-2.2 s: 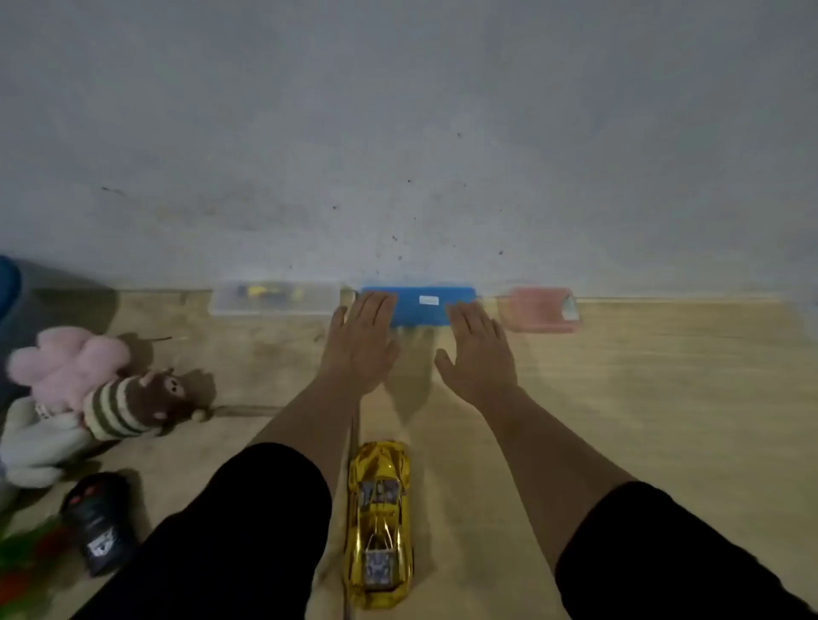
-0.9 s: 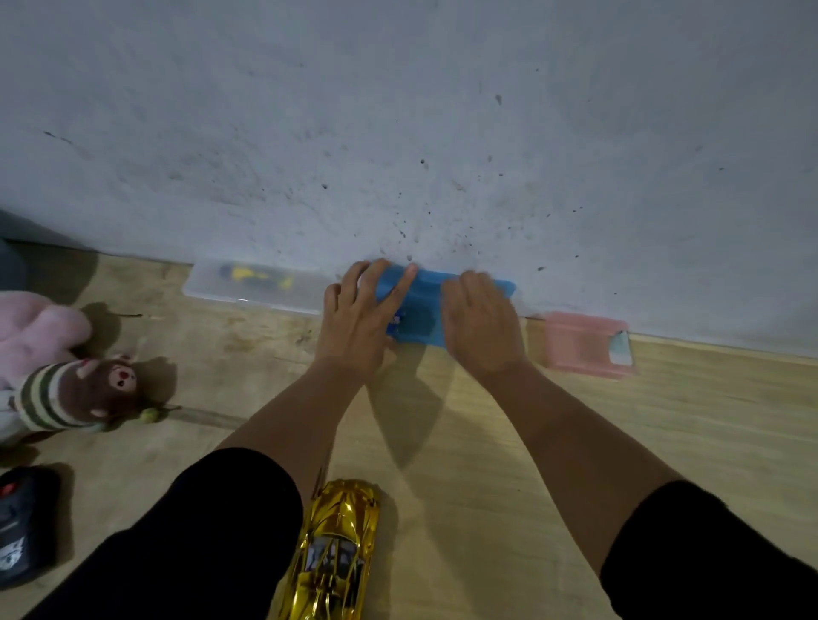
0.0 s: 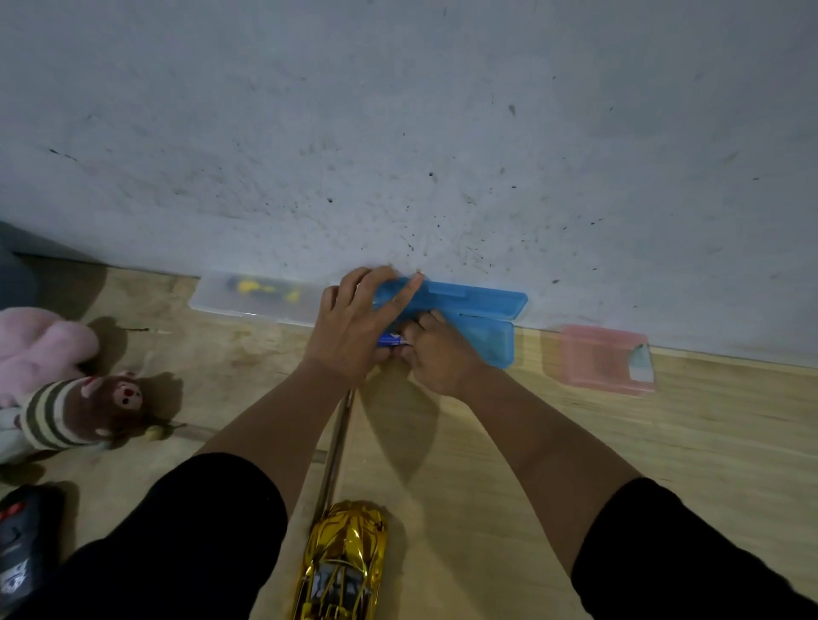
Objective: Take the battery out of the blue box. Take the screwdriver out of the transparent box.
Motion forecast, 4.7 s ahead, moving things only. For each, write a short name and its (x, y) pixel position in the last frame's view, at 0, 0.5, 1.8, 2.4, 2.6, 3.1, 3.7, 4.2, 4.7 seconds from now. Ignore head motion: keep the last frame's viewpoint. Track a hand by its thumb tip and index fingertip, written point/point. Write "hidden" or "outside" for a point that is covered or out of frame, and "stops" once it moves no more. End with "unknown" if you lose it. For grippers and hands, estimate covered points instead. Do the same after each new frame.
three new blue batteries: (394, 340) (422, 347) (448, 375) stops
transparent plastic box: (261, 298) (261, 298) (261, 298) (261, 298) (254, 302) (238, 321) (235, 326) (235, 332) (223, 324)
left hand: (394, 350)/(410, 273) (397, 360)/(411, 276) (369, 360)/(403, 331) (241, 331)/(248, 290) (226, 329)/(234, 289) (229, 345)/(227, 314) (245, 356)/(217, 284) (245, 355)/(222, 286) (243, 347)/(190, 266)
right hand: (395, 341)/(399, 332) (447, 355)/(434, 335) (451, 390)/(457, 339) (303, 345)/(309, 313) (288, 350)/(289, 304) (281, 342)/(277, 306) (298, 348)/(281, 308) (286, 342)/(278, 317) (282, 288)/(274, 263)

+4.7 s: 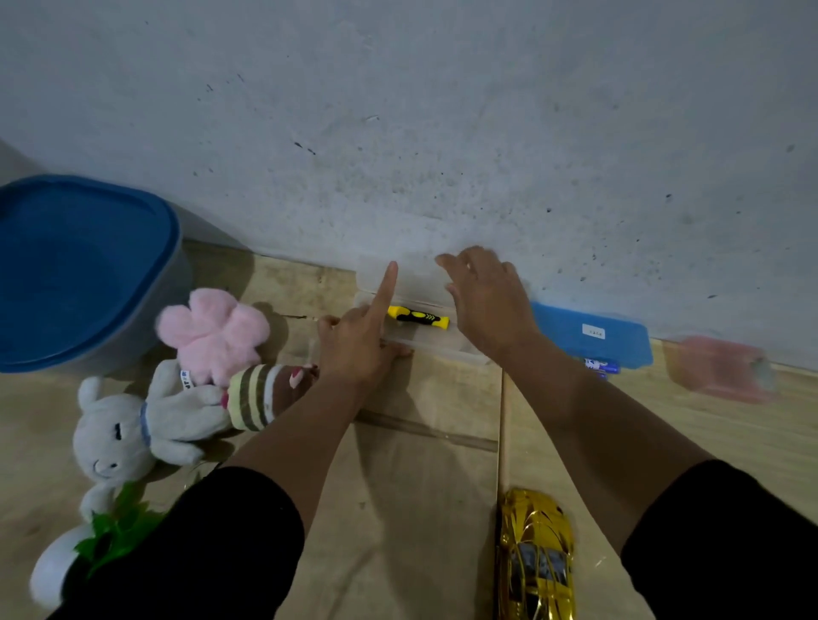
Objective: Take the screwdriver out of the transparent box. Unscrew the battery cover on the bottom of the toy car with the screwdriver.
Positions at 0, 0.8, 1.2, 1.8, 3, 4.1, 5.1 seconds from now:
transparent plastic box: (419, 317) (424, 303) (436, 321) (467, 363) stops
yellow and black screwdriver: (414, 317) (403, 317) (533, 329) (669, 574) outside outside outside
gold toy car with black underside: (537, 559) (537, 559) (537, 559) (539, 589) (618, 555) (571, 548) (592, 558)
left hand: (407, 339)/(385, 260) (411, 338)/(376, 245) (469, 377)/(433, 266) outside/(577, 504) (627, 556)/(610, 453) (596, 607)/(579, 526) outside/(597, 527)
right hand: (457, 286)/(447, 263) (411, 315)/(417, 306) (530, 334)/(546, 301) (649, 595)/(660, 539) (657, 556)/(664, 477) (657, 583)/(681, 514) (743, 514)/outside

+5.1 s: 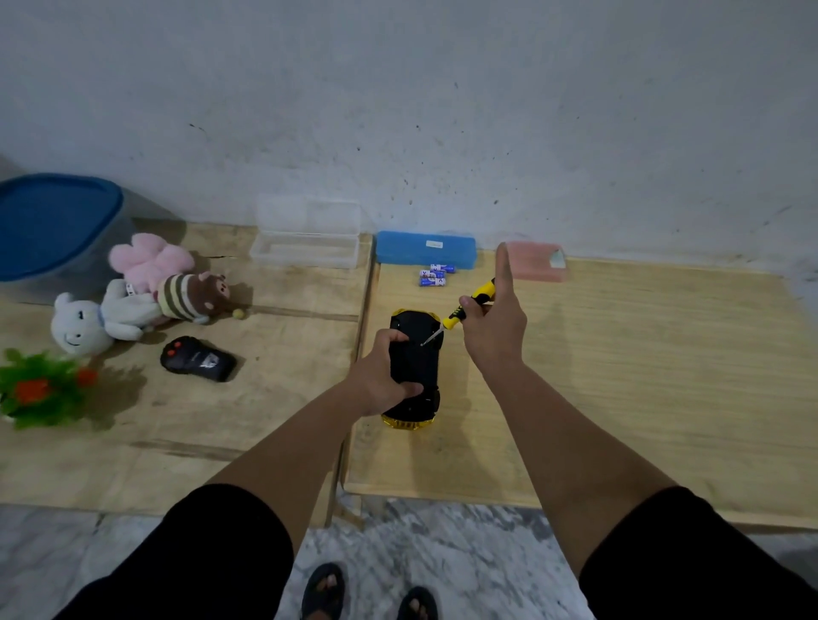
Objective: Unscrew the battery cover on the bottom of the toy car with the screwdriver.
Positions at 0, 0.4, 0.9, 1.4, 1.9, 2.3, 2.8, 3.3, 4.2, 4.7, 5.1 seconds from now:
yellow and black screwdriver: (461, 312) (460, 307) (459, 304) (434, 298) (431, 286) (427, 295) (424, 293) stops
gold toy car with black underside: (413, 368) (413, 365) (412, 364) (410, 367) (413, 365) (411, 366) (411, 364) (403, 363) stops
left hand: (420, 388)/(404, 338) (421, 382)/(405, 332) (421, 380)/(405, 331) (422, 380)/(401, 335) (423, 379)/(404, 334) (421, 381)/(402, 337) (418, 379)/(400, 335) (413, 376)/(392, 333) (409, 381)/(391, 335) stops
right hand: (467, 296)/(506, 243) (466, 292)/(504, 239) (465, 289)/(502, 233) (436, 299)/(434, 238) (413, 289)/(415, 243) (412, 288)/(411, 248) (411, 283)/(410, 251) (424, 282)/(419, 236) (406, 282)/(407, 249) (425, 282)/(420, 237) (421, 278)/(413, 231)

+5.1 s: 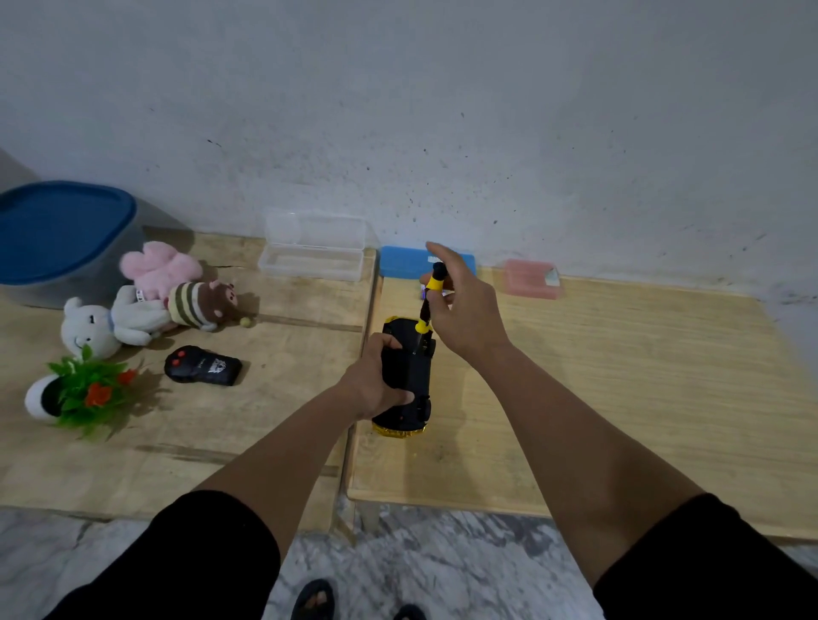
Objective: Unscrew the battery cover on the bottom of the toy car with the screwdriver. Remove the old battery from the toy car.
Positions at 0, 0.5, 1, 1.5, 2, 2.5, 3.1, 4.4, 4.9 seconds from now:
yellow and black screwdriver: (429, 304) (436, 303) (442, 292) (442, 289) (488, 348) (485, 379) (482, 413) stops
gold toy car with black underside: (404, 376) (409, 371) (416, 363) (414, 362) (413, 357) (415, 368) (441, 368) (441, 368) (405, 322)
black battery cover: (404, 373) (404, 373) (404, 373) (404, 373) (404, 373) (404, 373) (496, 360) (514, 413) (514, 413)
left hand: (410, 393)/(397, 348) (415, 390)/(403, 344) (423, 379)/(409, 337) (421, 379)/(410, 336) (422, 377)/(408, 324) (425, 388)/(408, 329) (450, 388)/(433, 327) (426, 396)/(428, 320) (391, 346)/(398, 297)
right hand: (429, 291)/(423, 247) (419, 288)/(427, 256) (433, 279)/(431, 240) (449, 282)/(439, 241) (476, 338)/(502, 299) (447, 345)/(448, 322) (502, 353)/(497, 340) (453, 355)/(431, 326) (416, 304)/(412, 284)

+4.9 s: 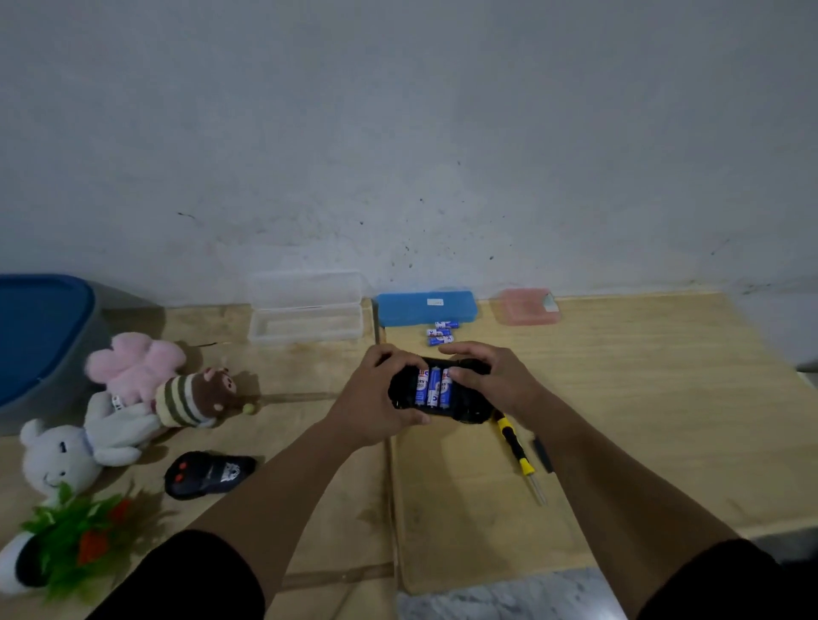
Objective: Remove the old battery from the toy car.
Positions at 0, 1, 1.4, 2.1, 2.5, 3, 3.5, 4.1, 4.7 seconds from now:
gold toy car with black underside: (440, 389) (437, 368) (432, 368) (431, 360) (432, 359) (435, 367) (426, 354) stops
three old blue batteries: (433, 387) (433, 387) (431, 373) (433, 367) (436, 364) (442, 369) (441, 356) (449, 359) (438, 358)
left hand: (431, 419)/(426, 362) (437, 394)/(417, 337) (438, 392)/(414, 341) (431, 387)/(410, 329) (433, 388)/(410, 330) (444, 395)/(418, 338) (431, 383)/(404, 326) stops
right hand: (449, 368)/(439, 346) (447, 354)/(421, 356) (424, 352)/(432, 347) (451, 346)/(432, 333) (423, 356)/(435, 339) (425, 354)/(444, 351) (443, 332)/(445, 323) (435, 351)/(446, 344) (430, 357)/(439, 342)

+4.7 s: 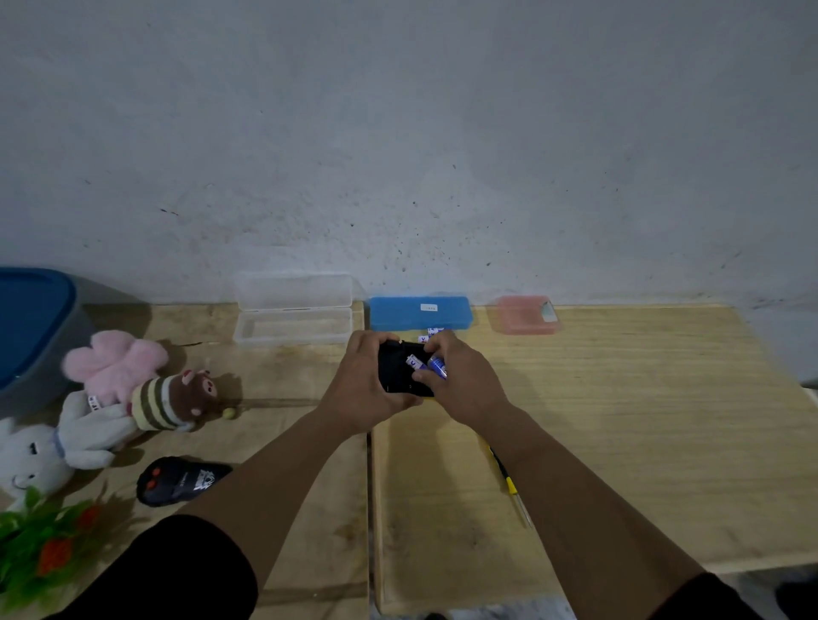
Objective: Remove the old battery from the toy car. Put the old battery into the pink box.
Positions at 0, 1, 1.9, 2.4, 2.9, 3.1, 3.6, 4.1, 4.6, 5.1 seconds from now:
gold toy car with black underside: (415, 368) (397, 367) (406, 454) (391, 445) stops
three old blue batteries: (429, 366) (430, 388) (492, 416) (520, 395) (547, 335) (539, 338) (537, 335) (531, 339) (539, 334) (547, 296)
left hand: (419, 401)/(395, 338) (390, 399)/(386, 330) (442, 420)/(410, 363) (459, 395)/(416, 351) (523, 328)/(506, 289) (519, 324)/(508, 289) (516, 323)/(507, 283) (517, 320)/(512, 281) (516, 323)/(513, 282) (523, 339)/(515, 271)
right hand: (415, 370)/(426, 353) (398, 401)/(420, 333) (463, 411)/(473, 358) (500, 388)/(495, 354) (545, 330)/(540, 300) (538, 346)/(533, 319) (549, 346)/(529, 316) (545, 344)/(531, 320) (549, 313)/(531, 313) (551, 295)/(541, 276)

